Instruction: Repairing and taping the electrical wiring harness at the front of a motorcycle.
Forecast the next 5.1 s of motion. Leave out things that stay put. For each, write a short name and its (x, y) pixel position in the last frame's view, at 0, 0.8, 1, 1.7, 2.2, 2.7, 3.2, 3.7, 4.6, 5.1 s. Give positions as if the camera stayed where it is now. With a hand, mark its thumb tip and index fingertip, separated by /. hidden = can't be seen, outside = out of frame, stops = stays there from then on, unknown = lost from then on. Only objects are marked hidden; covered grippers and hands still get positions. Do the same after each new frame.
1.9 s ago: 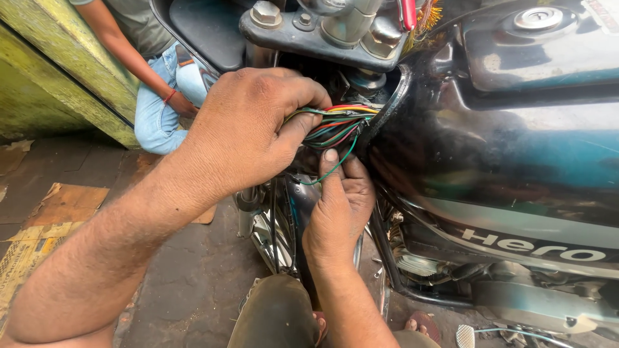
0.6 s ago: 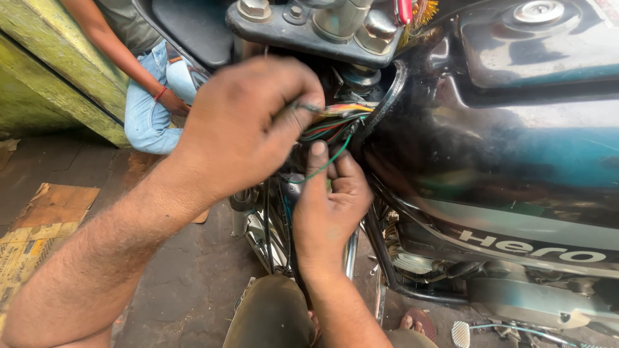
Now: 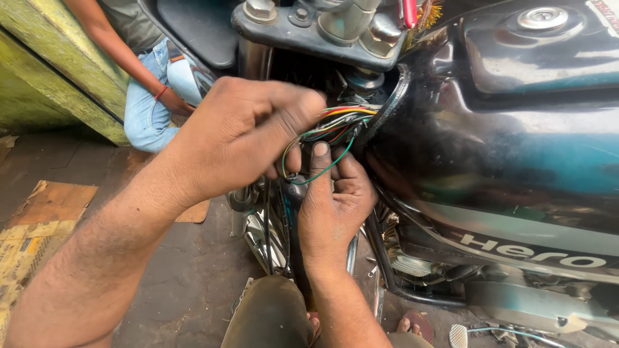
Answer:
multicoloured wiring harness: (331, 124) (338, 116) (339, 115) (334, 116) (330, 115) (326, 114) (314, 112) (308, 118) (325, 125) (323, 123)
left hand: (318, 120)/(323, 109) (301, 126)/(305, 104) (309, 126)/(311, 108) (303, 120)/(303, 106) (312, 125)/(289, 131) (300, 118)/(274, 142) (255, 153)/(259, 132) (268, 167)/(262, 150) (298, 145)/(296, 126) (306, 158)/(295, 122)
right hand: (321, 147)/(312, 142) (332, 140)/(315, 149) (331, 139)/(314, 148) (324, 140)/(307, 144) (321, 141)/(307, 141) (321, 139)/(308, 137) (331, 151)/(313, 133) (323, 157)/(314, 137) (312, 143)/(301, 146) (304, 147)/(305, 136)

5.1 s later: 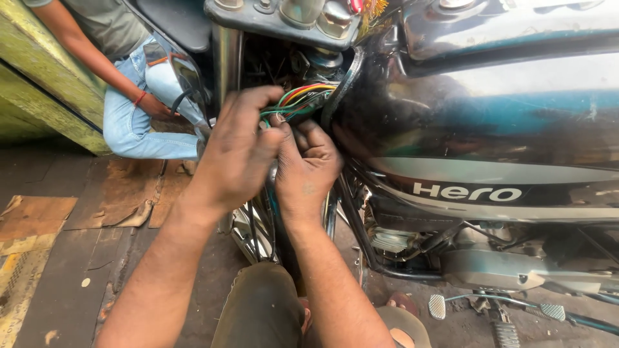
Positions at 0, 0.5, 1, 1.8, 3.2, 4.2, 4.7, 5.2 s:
multicoloured wiring harness: (295, 101) (294, 100) (295, 97) (299, 93) (311, 92) (296, 89) (303, 90) (305, 90)
left hand: (282, 130)/(270, 99) (271, 150)/(273, 102) (280, 122)/(275, 103) (276, 97)/(278, 81) (279, 98)/(277, 96) (285, 109)/(277, 104) (287, 126)/(284, 112) (293, 115)/(284, 114)
right hand: (279, 125)/(279, 115) (278, 122)/(274, 119) (283, 126)/(276, 121) (292, 111)/(278, 127) (291, 103)/(280, 131) (300, 101)/(275, 124) (300, 105)/(283, 110) (293, 101)/(278, 124)

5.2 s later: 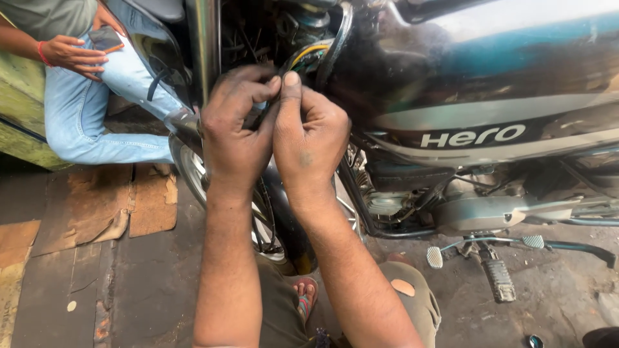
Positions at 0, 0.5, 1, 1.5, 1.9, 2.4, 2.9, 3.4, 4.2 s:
multicoloured wiring harness: (298, 62) (295, 59) (255, 88) (236, 82) (227, 83) (243, 81) (244, 75) (271, 67) (268, 76)
left hand: (286, 92)/(278, 91) (284, 81)/(281, 84) (269, 83)/(254, 76) (244, 101)/(221, 85) (231, 119)/(202, 108) (274, 108)/(243, 85) (264, 94)/(239, 85) (265, 87)/(249, 56) (285, 57)/(276, 76)
right hand: (288, 74)/(273, 102) (291, 82)/(294, 87) (278, 80)/(285, 72) (277, 80)/(246, 66) (281, 88)/(243, 73) (288, 94)/(245, 71) (284, 87)/(248, 70) (297, 241)/(291, 222) (269, 268)/(275, 261)

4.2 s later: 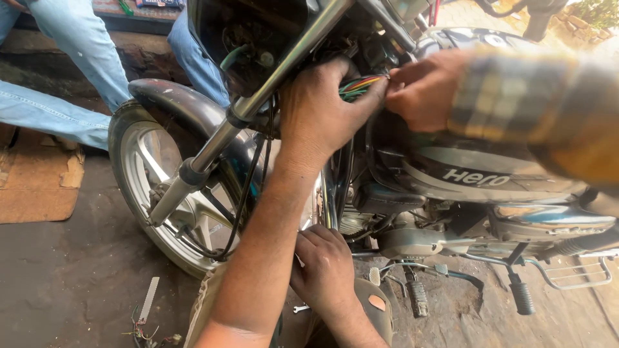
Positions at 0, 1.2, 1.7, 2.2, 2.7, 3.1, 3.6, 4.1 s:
multicoloured wiring harness: (356, 89) (351, 93) (358, 95) (362, 91) (382, 90) (400, 88) (383, 82) (385, 82)
left hand: (387, 83)/(357, 90) (377, 83)/(356, 87) (388, 83)/(358, 76) (391, 81)/(353, 87) (397, 81)/(376, 75) (378, 108)/(385, 84) (371, 95)/(372, 86) (380, 100)/(386, 91)
right hand: (286, 256)/(293, 250) (285, 259)/(290, 251) (281, 264)/(290, 255) (290, 264)/(291, 252) (287, 252)/(287, 245) (291, 252)/(288, 240) (262, 282)/(263, 265) (265, 278)/(260, 267)

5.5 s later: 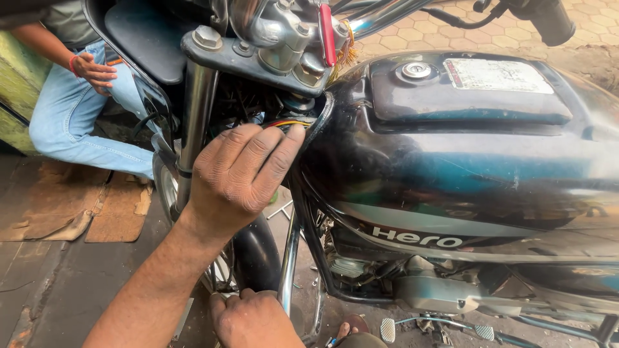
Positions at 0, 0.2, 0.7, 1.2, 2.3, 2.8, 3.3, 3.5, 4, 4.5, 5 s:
multicoloured wiring harness: (284, 124) (282, 125) (286, 128) (266, 139) hidden (213, 139) (213, 139) (213, 139) (213, 139) (213, 139) (211, 144)
roll of black electrical tape: outside outside outside outside outside outside (276, 347) (274, 312) (266, 280) (264, 237) (226, 169)
left hand: (282, 146)/(291, 131) (276, 145)/(289, 126) (282, 148)/(282, 129) (285, 139)/(270, 126) outside outside outside outside/(221, 329) (203, 335)/(200, 303) (185, 280)/(222, 263) (146, 199)/(199, 199)
right hand: (228, 319)/(230, 311) (227, 319)/(229, 308) (227, 316)/(224, 302) (226, 324)/(230, 319) (241, 335)/(226, 318) outside outside/(263, 338) outside/(254, 311) (238, 292)/(235, 282) (185, 225)/(175, 213) (210, 190)/(213, 165)

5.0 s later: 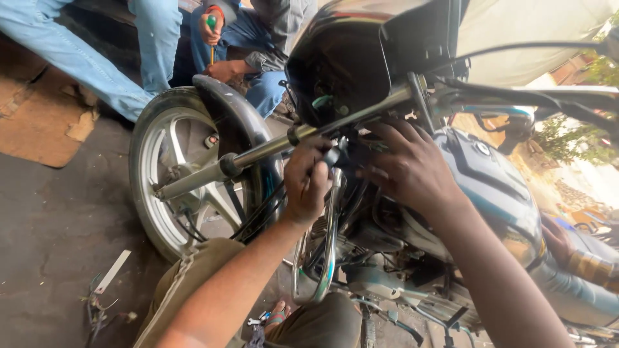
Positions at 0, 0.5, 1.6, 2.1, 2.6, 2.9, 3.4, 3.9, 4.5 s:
multicoloured wiring harness: (372, 145) (365, 139) (369, 139) (375, 141) (367, 140) (368, 141) (374, 137) (356, 130) hidden
roll of black electrical tape: (334, 157) (340, 169) (349, 153) (353, 145) (350, 154) (345, 152) (348, 153) (363, 136) (383, 105)
left hand: (321, 167)/(327, 177) (337, 173)/(342, 187) (352, 160)/(355, 158) (365, 153)/(362, 149) (354, 156)/(358, 158) (341, 161)/(345, 172) (342, 162)/(348, 173) (357, 159)/(360, 154) (384, 119)/(373, 106)
right hand: (361, 178)/(373, 161) (363, 154)/(378, 135) (371, 145)/(368, 123) (380, 154)/(376, 124) (383, 154)/(388, 143) (371, 161)/(381, 129) (367, 152)/(365, 128) (377, 150)/(376, 140) (373, 154)/(376, 136)

